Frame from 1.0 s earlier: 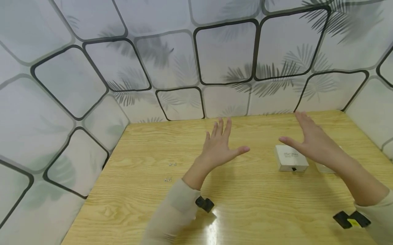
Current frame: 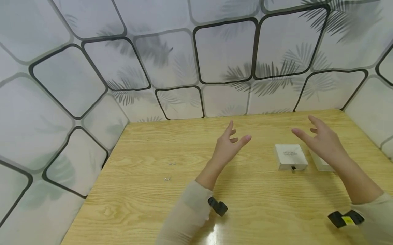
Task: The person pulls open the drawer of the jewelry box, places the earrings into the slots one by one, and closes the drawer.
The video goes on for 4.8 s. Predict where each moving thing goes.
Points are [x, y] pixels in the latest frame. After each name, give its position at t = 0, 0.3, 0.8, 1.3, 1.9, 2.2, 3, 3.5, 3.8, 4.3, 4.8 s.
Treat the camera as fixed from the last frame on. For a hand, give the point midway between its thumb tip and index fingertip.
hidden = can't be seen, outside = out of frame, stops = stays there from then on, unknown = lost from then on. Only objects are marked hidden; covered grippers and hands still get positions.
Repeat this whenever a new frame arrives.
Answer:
white jewelry box with drawer: [291, 157] [291, 157] [291, 157] [291, 157] [291, 157] [291, 157] [291, 153] [287, 155] [285, 155] [280, 153] [280, 152]
left hand: [241, 127] [247, 132] [253, 139] [257, 142] [268, 147] [272, 149] [279, 152] [274, 152] [272, 151] [269, 152] [269, 152]
right hand: [301, 122] [302, 125] [300, 133] [302, 140] [302, 147] [300, 147] [299, 151] [294, 152] [293, 152] [290, 151] [289, 151]

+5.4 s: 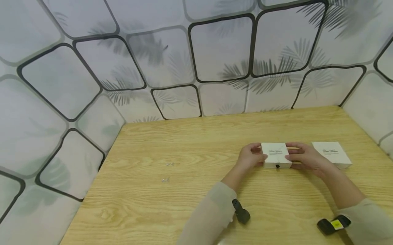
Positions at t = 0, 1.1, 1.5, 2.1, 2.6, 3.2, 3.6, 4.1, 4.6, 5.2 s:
white jewelry box with drawer: [276, 154] [265, 155] [261, 155] [256, 156] [252, 158] [247, 160] [243, 161] [240, 164] [237, 167] [237, 170]
left hand: [264, 151] [254, 151] [250, 151] [245, 153] [240, 155] [236, 157] [231, 158] [229, 160] [226, 163] [225, 167]
right hand: [285, 150] [274, 150] [269, 150] [265, 152] [260, 153] [256, 156] [251, 157] [249, 159] [246, 163] [246, 166]

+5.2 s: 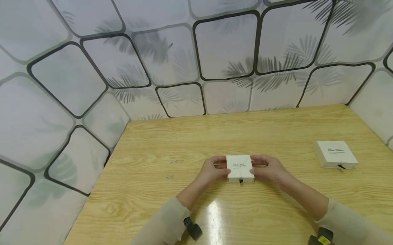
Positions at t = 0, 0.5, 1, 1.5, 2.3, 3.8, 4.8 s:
left hand: [229, 165] [228, 163] [229, 163] [229, 164] [225, 174] unknown
right hand: [249, 164] [247, 161] [246, 160] [245, 159] stops

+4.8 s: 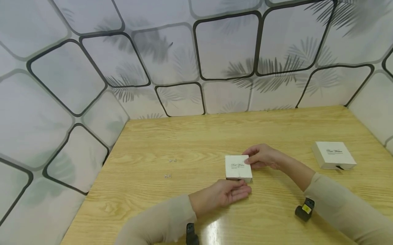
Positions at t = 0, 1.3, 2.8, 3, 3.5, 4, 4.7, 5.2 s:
left hand: [245, 182] [244, 181] [245, 191] [245, 193] [245, 200] [245, 203] [247, 209] [244, 227]

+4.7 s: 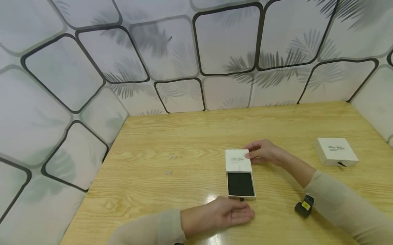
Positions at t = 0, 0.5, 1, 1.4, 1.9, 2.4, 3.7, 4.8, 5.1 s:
left hand: [248, 206] [245, 223] [227, 222] [217, 211] [201, 196] [189, 181] [169, 170] [180, 175] [183, 175]

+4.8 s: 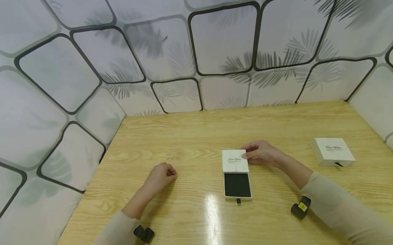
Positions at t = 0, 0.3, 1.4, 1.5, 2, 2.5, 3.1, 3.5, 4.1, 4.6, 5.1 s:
small silver earring: hidden hidden [189, 170] [191, 170] [198, 171] [205, 171] [215, 173] [225, 178] [236, 180] [243, 186] [243, 184]
left hand: [177, 176] [180, 176] [190, 171] [191, 171] [198, 172] [204, 170] [216, 171] [226, 176] [236, 179] [244, 185] [244, 184]

